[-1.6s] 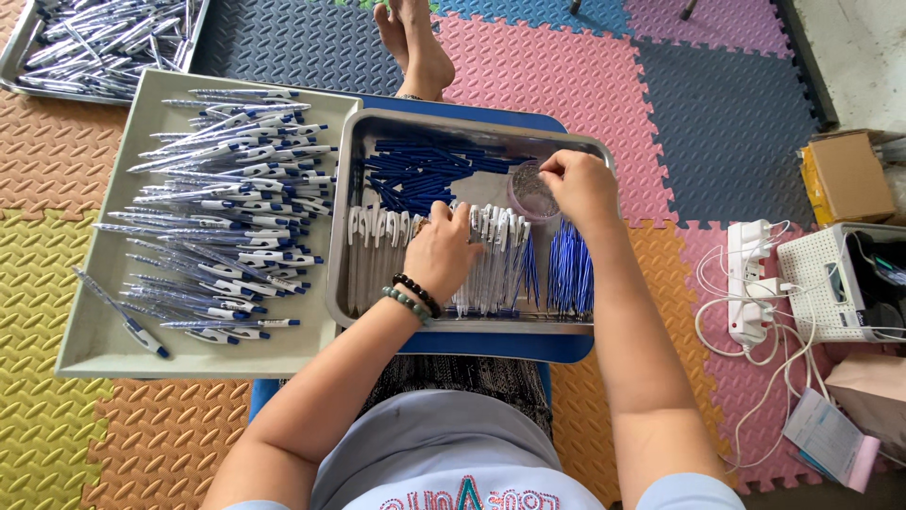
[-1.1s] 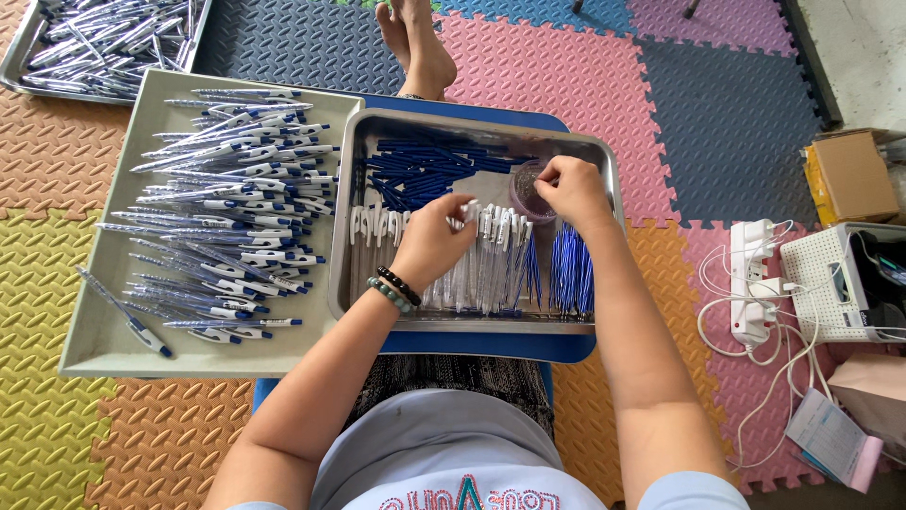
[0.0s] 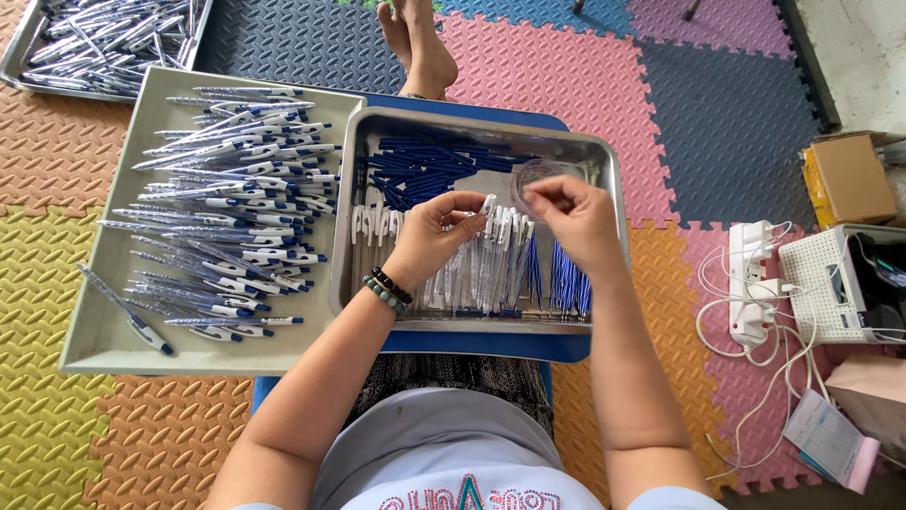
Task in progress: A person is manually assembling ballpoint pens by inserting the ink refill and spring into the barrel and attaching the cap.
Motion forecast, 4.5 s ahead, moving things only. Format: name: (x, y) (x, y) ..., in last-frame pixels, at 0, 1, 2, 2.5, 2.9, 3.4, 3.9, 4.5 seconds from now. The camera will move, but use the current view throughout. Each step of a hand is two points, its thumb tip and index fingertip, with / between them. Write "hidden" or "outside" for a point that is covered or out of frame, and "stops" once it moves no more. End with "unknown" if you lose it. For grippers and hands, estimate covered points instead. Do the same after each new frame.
clear pen barrel with white clip: (478, 221) (487, 228) (477, 215) (458, 198) (459, 201) (470, 209) stops
dark blue pen plunger: hidden hidden hidden hidden (493, 152) (499, 171) (504, 167) (497, 174)
left hand: (484, 220)/(484, 196) (490, 234)/(500, 204) (481, 217)/(486, 186) (462, 198)/(458, 166) (463, 201)/(461, 171) (477, 213)/(479, 182) (473, 208)/(479, 181) (471, 207)/(478, 183)
right hand: (520, 196)/(524, 189) (561, 179)/(600, 138) (522, 152)/(525, 149) (497, 174)/(504, 166) (503, 152)/(506, 144) (509, 152)/(509, 157) (501, 157)/(509, 137) (503, 163)/(507, 149)

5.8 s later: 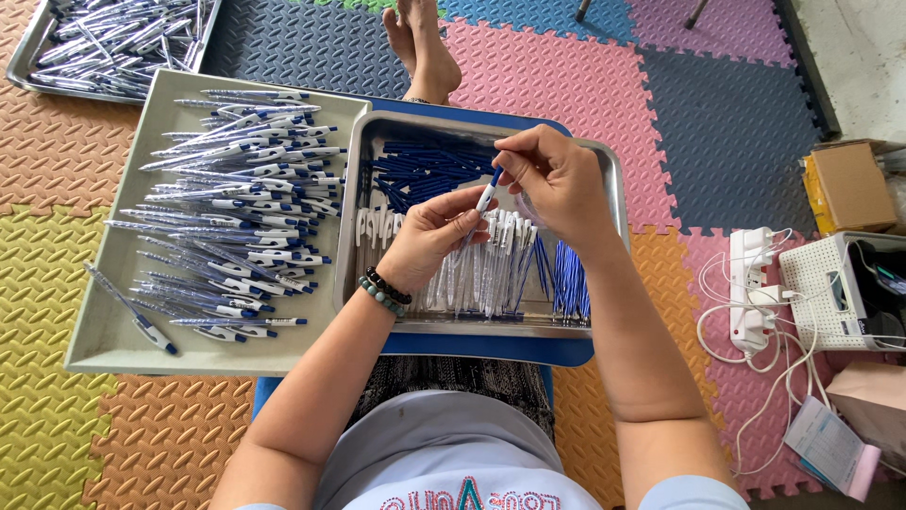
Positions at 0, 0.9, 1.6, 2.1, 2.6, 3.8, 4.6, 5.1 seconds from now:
clear pen barrel with white clip: (477, 215) (474, 213) (461, 205) (236, 174) hidden hidden hidden hidden
small metal spring: hidden hidden hidden hidden hidden (546, 192) (561, 190) (519, 187)
left hand: (479, 213)/(486, 185) (477, 212)/(482, 190) (467, 207)/(472, 180) (243, 186)/(253, 169) (469, 244)/(466, 225) (476, 221)/(473, 185) (480, 218)/(480, 199) (486, 221)/(488, 201)
right hand: (501, 154)/(501, 149) (490, 176)/(488, 176) (520, 168)/(517, 160) (558, 193)/(560, 186) (562, 208)/(560, 202) (551, 197)/(553, 185) (562, 192)/(567, 176) (517, 181)/(528, 158)

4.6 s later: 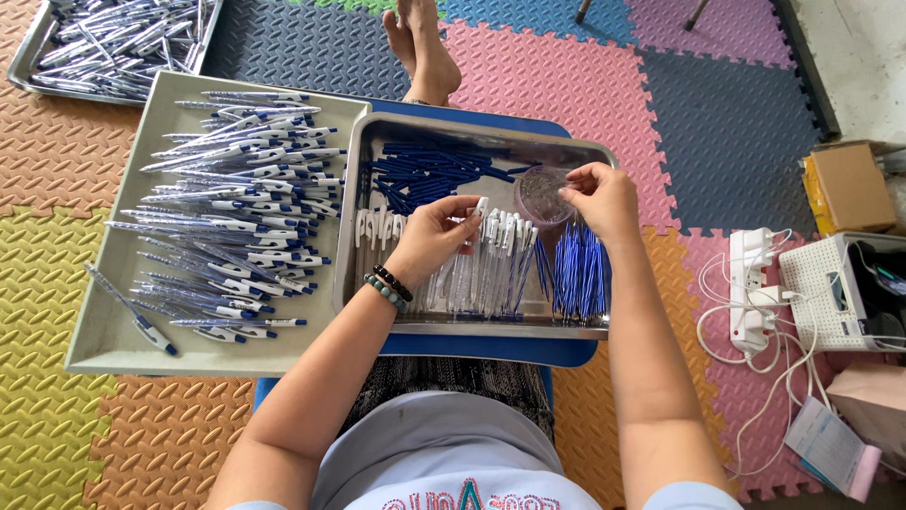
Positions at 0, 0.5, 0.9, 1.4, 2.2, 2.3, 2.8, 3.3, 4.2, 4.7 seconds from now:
clear pen barrel with white clip: (474, 221) (480, 222) (482, 225) (484, 226) (477, 211) (475, 209) (475, 211) (477, 214) (482, 225) (458, 211)
thin blue ink refill: hidden hidden hidden hidden hidden hidden hidden (539, 262) (535, 212) (519, 262)
clear pen barrel with white clip: hidden hidden hidden hidden hidden hidden hidden hidden (533, 185) (482, 198)
small metal spring: (561, 191) (518, 188) (507, 198) (502, 208) hidden hidden hidden hidden hidden hidden
left hand: (479, 220)/(479, 200) (485, 222)/(487, 202) (487, 228)/(489, 206) (488, 228)/(490, 206) (482, 218)/(481, 185) (478, 211)/(480, 185) (478, 214)/(482, 188) (480, 216)/(484, 191) (485, 228)/(495, 204) (462, 214)/(470, 191)
right hand: (561, 194)/(567, 178) (517, 183)/(527, 160) (506, 195)/(514, 175) (502, 207)/(508, 185) (547, 264)/(545, 247) (548, 265)/(544, 246) (537, 271)/(542, 246) (533, 277)/(543, 250) (532, 230)/(542, 157) (537, 266)/(500, 237)

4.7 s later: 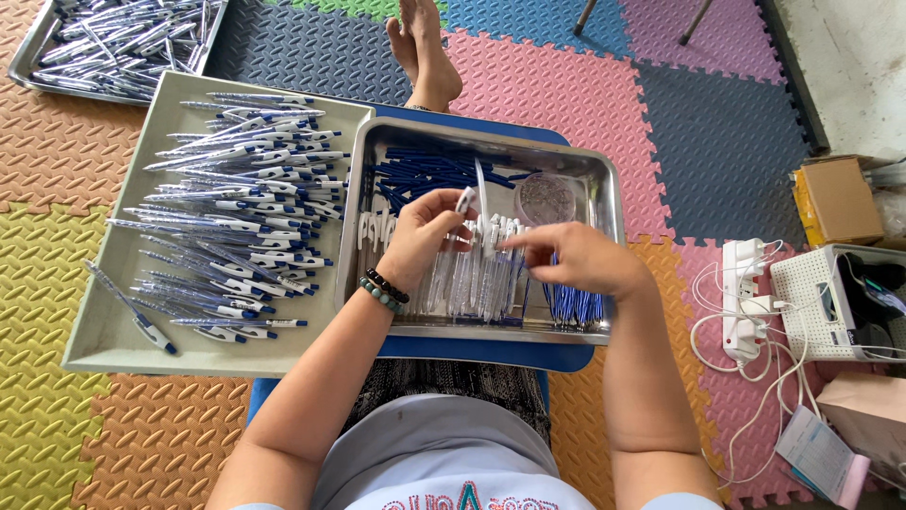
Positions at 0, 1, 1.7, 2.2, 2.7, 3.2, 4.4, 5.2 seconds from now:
clear pen barrel with white clip: (459, 215) (472, 224) (459, 212) (457, 212) (458, 212) (470, 217) (475, 227) (476, 230)
thin blue ink refill: (518, 266) (507, 170) hidden hidden hidden hidden hidden hidden
dark blue pen plunger: hidden hidden hidden hidden (504, 159) (499, 170) (501, 188) (495, 197)
clear pen barrel with white clip: (483, 203) (471, 262) (471, 262) (471, 262) (471, 262) (471, 262) (471, 262) hidden
left hand: (463, 218)/(471, 196) (476, 227)/(484, 202) (465, 212)/(469, 188) (462, 211)/(466, 187) (465, 212)/(468, 187) (476, 213)/(479, 194) (481, 220)/(488, 201) (480, 223)/(487, 205)
right hand: (537, 271)/(501, 241) (504, 175)/(524, 130) (522, 174)/(519, 172) (516, 175)/(510, 170) (508, 146)/(514, 133) (506, 159)/(512, 144) (495, 189)/(495, 171) (490, 192)/(491, 194)

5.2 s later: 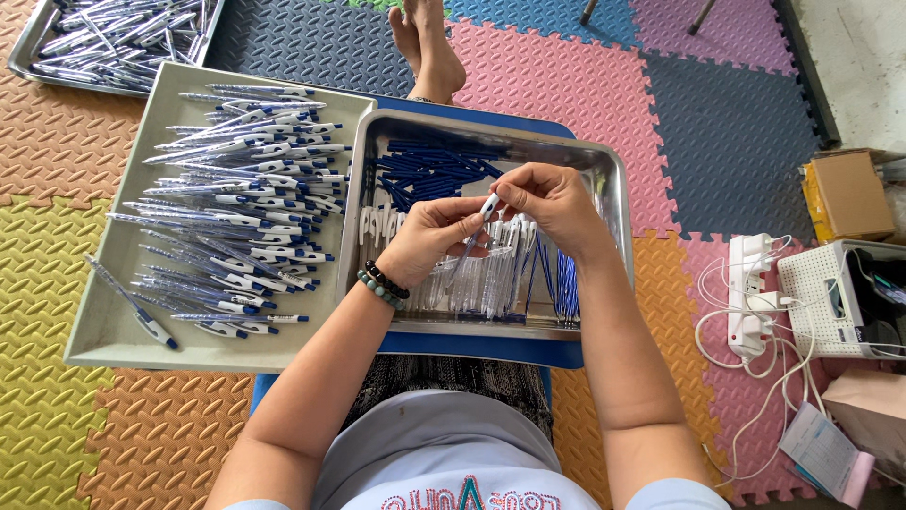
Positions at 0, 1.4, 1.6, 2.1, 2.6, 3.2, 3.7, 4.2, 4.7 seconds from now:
clear pen barrel with white clip: (478, 225) (264, 151) (229, 171) stops
clear pen barrel with white clip: hidden (460, 261) (461, 249) (465, 193) (474, 195) (497, 218) stops
small metal spring: hidden hidden hidden hidden hidden (537, 177) (520, 192) hidden hidden
left hand: (483, 218)/(491, 200) (304, 155)/(318, 136) (253, 172)/(267, 162) (477, 195)/(478, 183) (480, 203)/(476, 177) (496, 229)/(499, 201) stops
right hand: (493, 187)/(494, 189) (485, 265)/(490, 253) (487, 257)/(492, 248) (481, 234)/(488, 223) (551, 214)/(553, 211) (540, 170)/(550, 158) (521, 186)/(531, 178) (548, 228)/(545, 222) (548, 257)/(551, 259)

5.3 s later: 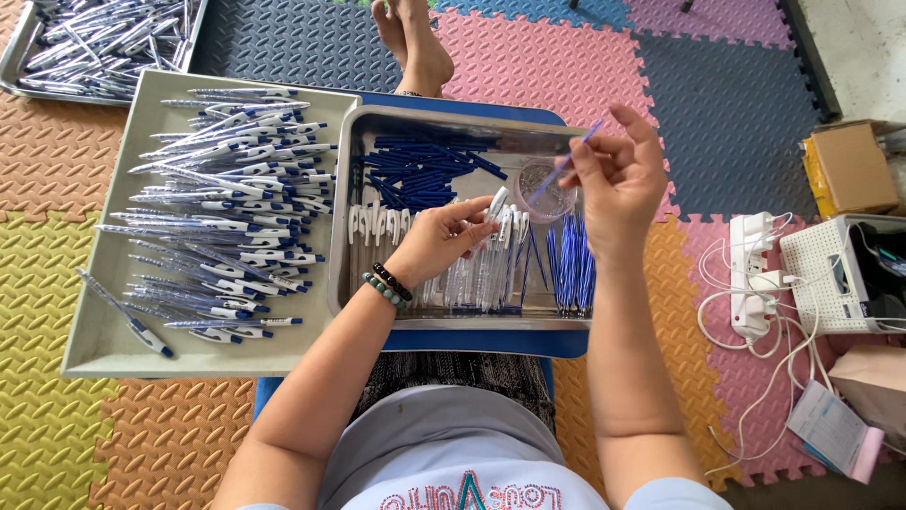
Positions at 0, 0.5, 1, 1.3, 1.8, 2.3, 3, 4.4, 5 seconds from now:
clear pen barrel with white clip: (490, 218) (491, 219) (488, 214) (482, 209) (469, 198) (470, 201) (472, 201) (487, 215) (486, 212)
thin blue ink refill: (565, 163) (546, 149) (506, 176) (498, 173) (469, 156) hidden hidden hidden hidden
dark blue pen plunger: hidden hidden hidden hidden (490, 169) (507, 176) (504, 190) (520, 174) (514, 171)
left hand: (487, 229)/(491, 199) (490, 230)/(496, 197) (486, 227)/(491, 194) (483, 219)/(485, 185) (473, 206)/(457, 150) (475, 209)/(461, 154) (479, 213)/(478, 176) (487, 227)/(494, 201) (485, 221)/(491, 197)
right hand: (577, 143)/(614, 107) (563, 131)/(589, 104) (511, 153)/(509, 149) (512, 173)/(516, 169) (506, 183)/(511, 179) (519, 193)/(522, 191) (523, 194)/(523, 182) (524, 157)/(539, 156) (508, 168)/(517, 159)

